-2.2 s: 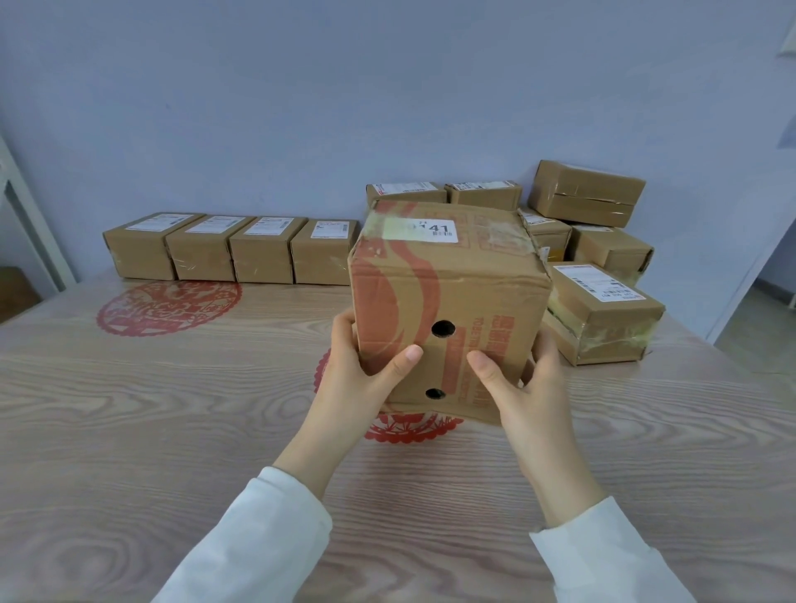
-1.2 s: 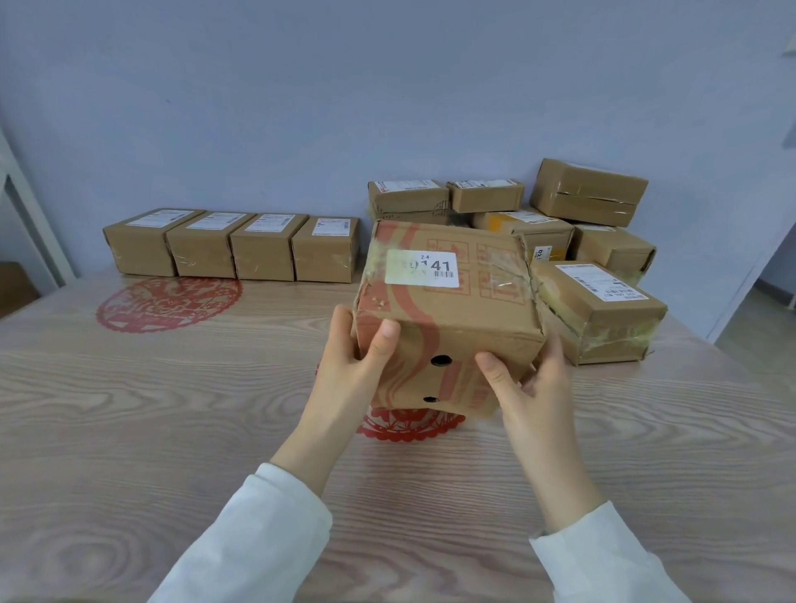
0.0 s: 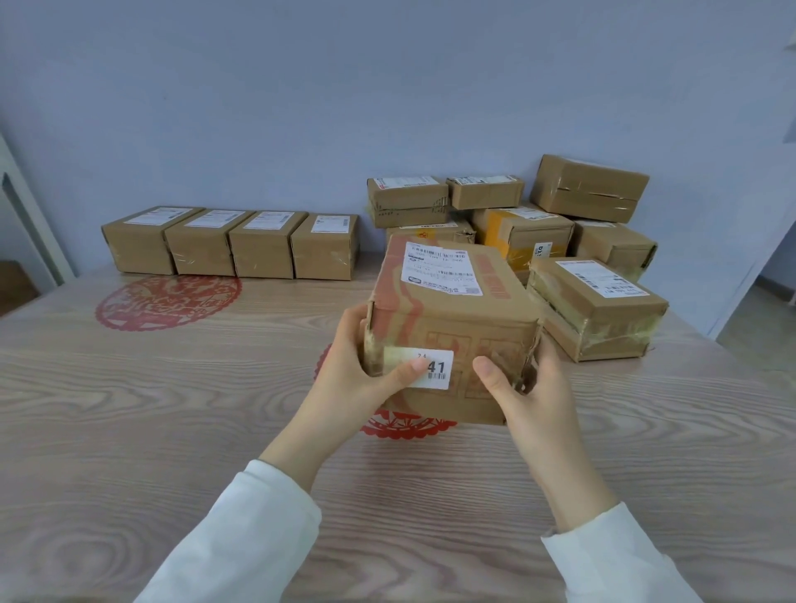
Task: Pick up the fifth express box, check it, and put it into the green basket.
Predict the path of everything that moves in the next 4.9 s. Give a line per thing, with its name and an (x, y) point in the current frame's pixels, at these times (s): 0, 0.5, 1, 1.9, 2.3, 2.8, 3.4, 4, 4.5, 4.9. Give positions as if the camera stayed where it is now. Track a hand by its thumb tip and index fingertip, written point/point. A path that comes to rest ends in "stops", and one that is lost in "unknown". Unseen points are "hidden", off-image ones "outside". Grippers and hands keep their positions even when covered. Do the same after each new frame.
cardboard box with red print: (453, 329) (445, 317) (448, 324) (453, 305) (466, 317) (466, 308) (470, 289) (462, 275) (476, 303) (474, 312)
left hand: (428, 361)/(397, 310) (426, 348)/(386, 323) (426, 339)/(395, 278) (442, 361)/(394, 287) (438, 369)/(396, 286) (451, 366)/(403, 293) (452, 327)/(416, 317) (448, 358)/(404, 311) (455, 364)/(405, 296) (452, 358)/(406, 313)
right hand: (470, 358)/(497, 312) (478, 364)/(503, 327) (483, 360)/(507, 318) (458, 372)/(481, 319) (460, 362)/(481, 329) (462, 366)/(485, 339) (464, 374)/(487, 321) (458, 375)/(497, 315) (459, 363)/(491, 332) (460, 353)/(489, 328)

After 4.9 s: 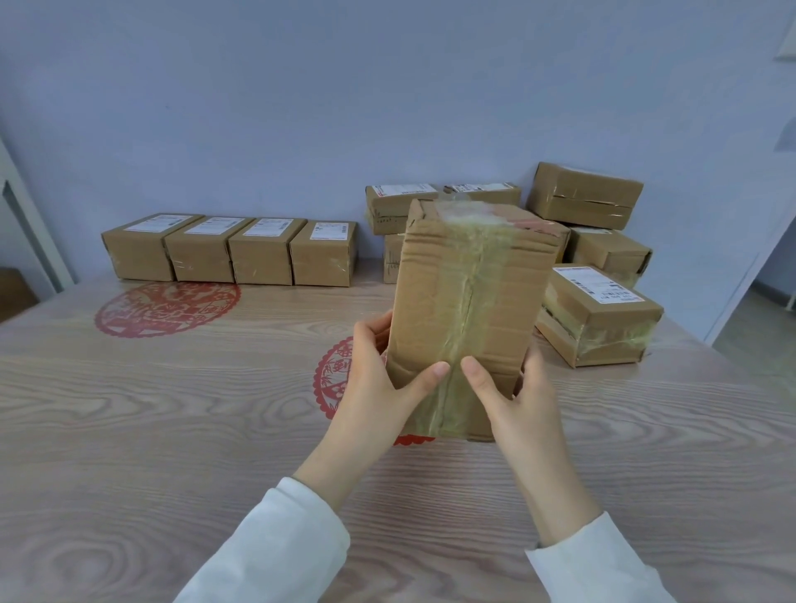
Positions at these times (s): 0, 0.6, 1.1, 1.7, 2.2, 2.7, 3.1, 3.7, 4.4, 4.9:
cardboard box with red print: (470, 318) (466, 317) (455, 318) (457, 306) (451, 299) (461, 315) (465, 332) (453, 315) (449, 310) (448, 288)
left hand: (449, 364)/(404, 320) (452, 355)/(403, 318) (440, 340)/(403, 286) (445, 329)/(411, 309) (425, 333)/(405, 308) (436, 356)/(403, 310) (446, 356)/(410, 290) (442, 343)/(401, 285) (425, 329)/(402, 305) (442, 344)/(395, 288)
right hand: (457, 358)/(485, 334) (461, 358)/(487, 336) (454, 345)/(480, 323) (501, 342)/(483, 316) (467, 353)/(471, 319) (478, 350)/(477, 321) (488, 351)/(486, 312) (468, 353)/(472, 324) (466, 369)/(472, 327) (464, 370)/(478, 324)

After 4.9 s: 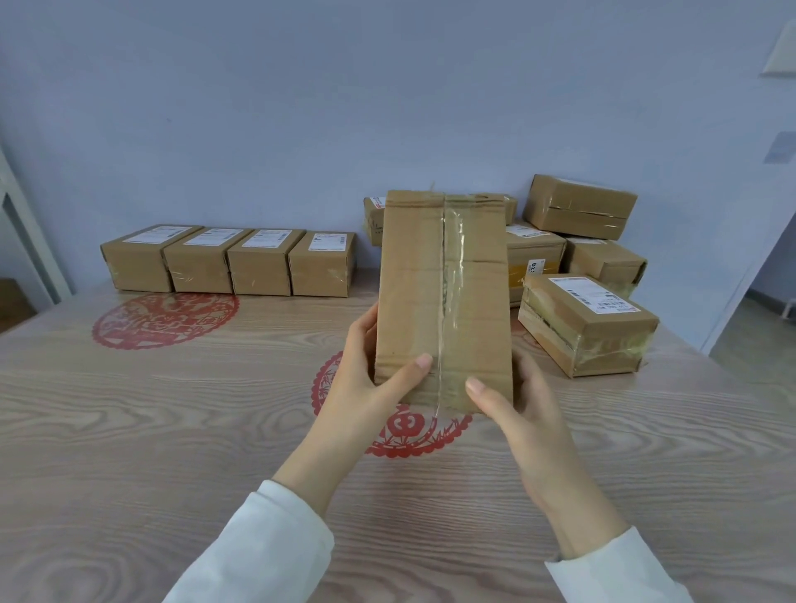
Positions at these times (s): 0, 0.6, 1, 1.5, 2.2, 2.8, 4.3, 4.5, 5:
cardboard box with red print: (445, 301) (460, 323) (472, 333) (462, 328) (445, 338) (453, 356) (442, 357) (438, 361) (438, 336)
left hand: (440, 357)/(392, 301) (446, 377)/(397, 303) (449, 368)/(406, 299) (443, 350)/(399, 288) (440, 365)/(404, 312) (447, 363)/(416, 317) (369, 331)/(374, 323) stops
right hand: (461, 383)/(476, 336) (468, 361)/(478, 336) (480, 360)/(483, 340) (463, 354)/(474, 341) (455, 360)/(473, 334) (460, 368)/(561, 260) (523, 329)/(526, 362) (511, 332)/(511, 358) (501, 306)/(494, 324)

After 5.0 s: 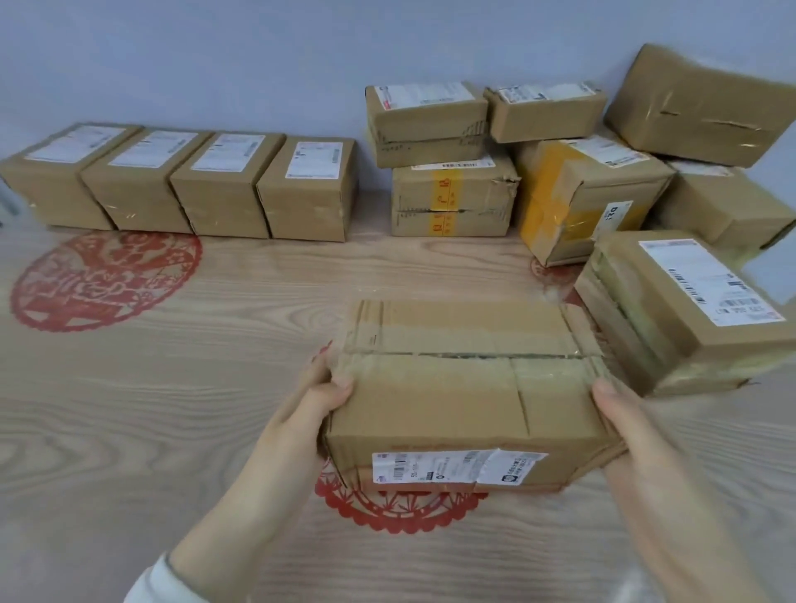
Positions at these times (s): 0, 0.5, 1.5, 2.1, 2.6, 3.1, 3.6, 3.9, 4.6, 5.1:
cardboard box with red print: (470, 398) (465, 387) (470, 378) (444, 380) (465, 385) (466, 460) (461, 451) (458, 455) (459, 449) (465, 454)
left hand: (365, 391)/(374, 354) (354, 370)/(354, 345) (376, 327)/(348, 346) (343, 339)/(328, 335) (358, 423)/(344, 375) (361, 415)/(361, 403) (360, 417)/(343, 394) (360, 419)/(346, 397) (329, 433)/(298, 402) (444, 557)/(365, 544)
right hand: (592, 384)/(556, 354) (576, 388)/(574, 357) (418, 323)/(441, 301) (494, 312)/(537, 224) (560, 429)/(571, 391) (555, 398)/(572, 461) (443, 447)/(479, 371) (432, 429)/(459, 379) (466, 425)/(474, 342) (577, 352)/(574, 314)

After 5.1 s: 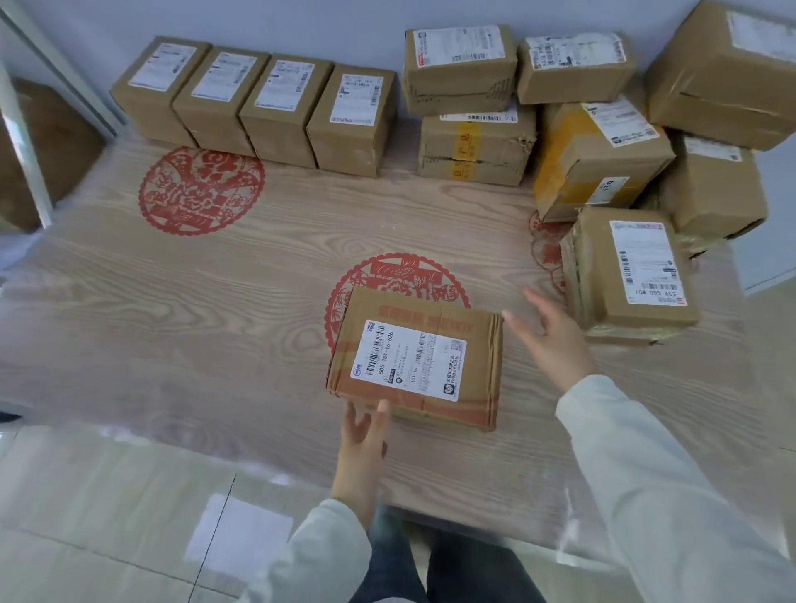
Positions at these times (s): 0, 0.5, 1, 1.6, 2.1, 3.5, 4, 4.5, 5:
cardboard box with red print: (418, 357) (412, 357) (462, 352) (757, 348) outside outside (736, 341) (656, 350) (641, 349)
left hand: (389, 401)/(357, 390) (488, 403)/(448, 403) (528, 427)/(510, 406) (739, 467)/(728, 422) outside outside (720, 363)/(704, 350) (642, 368)/(630, 357) (625, 364)/(618, 354)
right hand: (501, 310)/(519, 281) (472, 315)/(463, 304) (537, 330)/(521, 321) outside outside outside (763, 365)/(757, 367) (674, 370)/(670, 368) (657, 370)/(654, 368)

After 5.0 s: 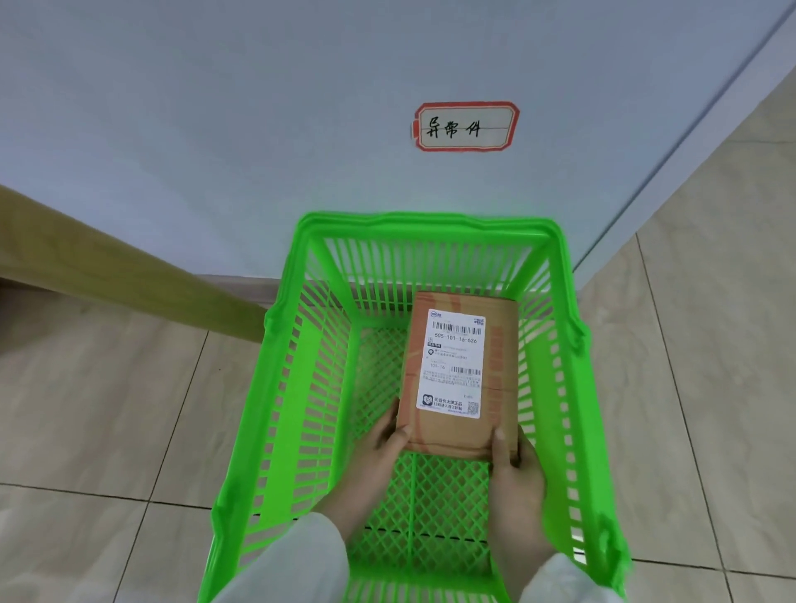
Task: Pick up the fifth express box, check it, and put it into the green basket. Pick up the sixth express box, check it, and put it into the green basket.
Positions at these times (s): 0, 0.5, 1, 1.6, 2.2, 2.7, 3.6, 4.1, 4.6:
left hand: (411, 427)/(405, 396) (409, 422)/(404, 400) (418, 415)/(402, 402) (422, 419)/(413, 412) (354, 558)/(332, 487) unknown
right hand: (499, 429)/(501, 419) (494, 417)/(508, 410) (489, 431)/(506, 448) (483, 428)/(478, 433) outside/(505, 551) unknown

